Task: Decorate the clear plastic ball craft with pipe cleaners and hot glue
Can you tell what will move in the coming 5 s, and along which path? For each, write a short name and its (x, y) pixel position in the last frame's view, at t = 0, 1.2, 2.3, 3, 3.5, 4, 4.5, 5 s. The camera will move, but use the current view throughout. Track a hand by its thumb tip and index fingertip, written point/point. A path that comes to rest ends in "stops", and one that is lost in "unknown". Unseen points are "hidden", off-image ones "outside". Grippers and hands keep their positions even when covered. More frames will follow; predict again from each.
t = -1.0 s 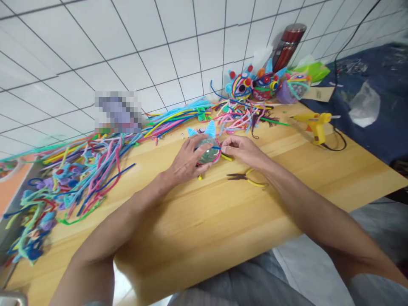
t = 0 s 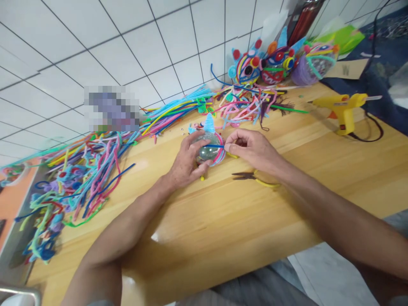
dark blue pipe cleaner: (219, 146) (224, 147) (216, 149) (218, 153) stops
left hand: (211, 162)/(210, 141) (208, 165)/(212, 141) (216, 166)/(212, 144) (216, 171)/(212, 147) (217, 171)/(210, 149) (216, 173)/(218, 160) stops
right hand: (225, 147)/(228, 149) (221, 152)/(226, 147) (223, 150)/(229, 153) (225, 153)/(230, 156) stops

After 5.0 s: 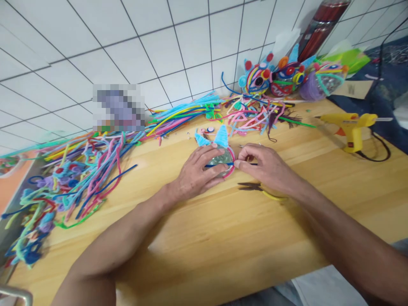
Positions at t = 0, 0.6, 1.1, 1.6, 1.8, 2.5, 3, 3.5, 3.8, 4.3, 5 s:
dark blue pipe cleaner: (228, 164) (232, 167) (233, 171) (233, 170) (231, 169) (239, 166) (230, 162) stops
left hand: (223, 181)/(227, 169) (223, 181)/(226, 170) (223, 179)/(224, 171) (222, 179)/(224, 171) (223, 180)/(224, 171) (225, 178)/(229, 169) (206, 164)/(211, 141) (185, 138)/(192, 142) (180, 137)/(187, 153) (227, 181)/(223, 163) (225, 178)/(233, 168)
right hand: (235, 162)/(241, 167) (234, 163)/(247, 174) (231, 165)/(241, 173) (232, 164)/(243, 172) (232, 163)/(243, 171) (246, 167)/(247, 161) (235, 163)/(241, 165) stops

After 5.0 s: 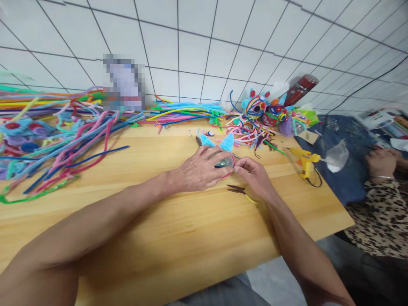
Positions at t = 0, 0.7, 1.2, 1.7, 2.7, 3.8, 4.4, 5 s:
dark blue pipe cleaner: (227, 166) (239, 173) (239, 173) (233, 173) (229, 172) (230, 171) (230, 171) (239, 172)
yellow hot glue gun: (305, 160) (307, 162) (294, 158) (265, 174) (260, 176) (261, 177) (261, 176) (294, 154)
right hand: (233, 168)/(236, 170) (308, 169)/(316, 172) (283, 163)/(281, 161) (259, 179)/(260, 184) (255, 182)/(258, 186) (256, 181)/(257, 185) (256, 181)/(259, 186) (285, 160)/(284, 161)

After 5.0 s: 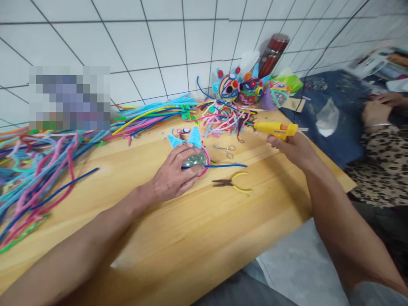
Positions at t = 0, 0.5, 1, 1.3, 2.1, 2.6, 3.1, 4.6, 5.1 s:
dark blue pipe cleaner: (219, 166) (218, 164) (209, 166) (207, 165) (204, 166) (203, 162) (206, 165) stops
yellow hot glue gun: (277, 130) (296, 132) stops
left hand: (196, 176)/(204, 170) (196, 176)/(206, 170) (196, 177)/(205, 169) (196, 177)/(205, 170) (199, 186)/(199, 155) (198, 173)/(176, 142) (200, 176)/(180, 149) (200, 174)/(181, 152) (200, 175)/(182, 152)
right hand: (269, 139)/(269, 140) (291, 142)/(304, 137) (211, 165)/(213, 166) (210, 165)/(213, 167) (211, 163)/(215, 167) (209, 161)/(213, 165) (211, 164)/(215, 167) stops

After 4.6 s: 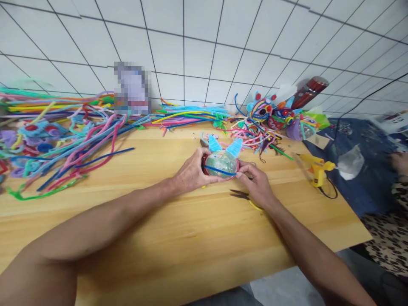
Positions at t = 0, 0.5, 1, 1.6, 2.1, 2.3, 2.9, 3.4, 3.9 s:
left hand: (225, 180)/(211, 155) (224, 180)/(211, 155) (223, 180)/(211, 155) (223, 176)/(212, 156) (224, 177)/(221, 155) (224, 176)/(225, 155) (224, 174)/(225, 157) (219, 171)/(213, 151) (214, 155)/(213, 151)

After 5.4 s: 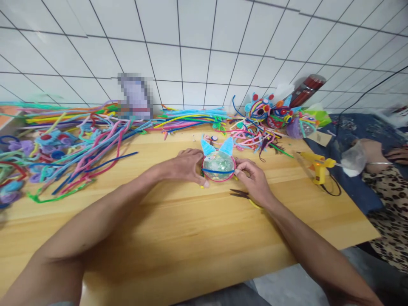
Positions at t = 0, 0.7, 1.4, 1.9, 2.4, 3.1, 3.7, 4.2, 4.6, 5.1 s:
clear plastic ball with blue ears: hidden (220, 165) (222, 166) (215, 166) (213, 164) (213, 156) (217, 167) (204, 175) (207, 177) (207, 176)
dark blue pipe cleaner: (227, 172) (225, 173) (223, 173) (219, 175) (216, 177) (241, 160) (263, 151) (243, 162) (247, 218) (258, 191)
right hand: (234, 170)/(236, 174) (232, 172)/(234, 175) (232, 172)/(235, 175) (232, 173)/(234, 176) (230, 174)/(232, 176) (236, 163)/(236, 162) (230, 175)/(230, 170) (213, 182)/(210, 180) (214, 185)/(210, 186) (219, 182)/(219, 178)

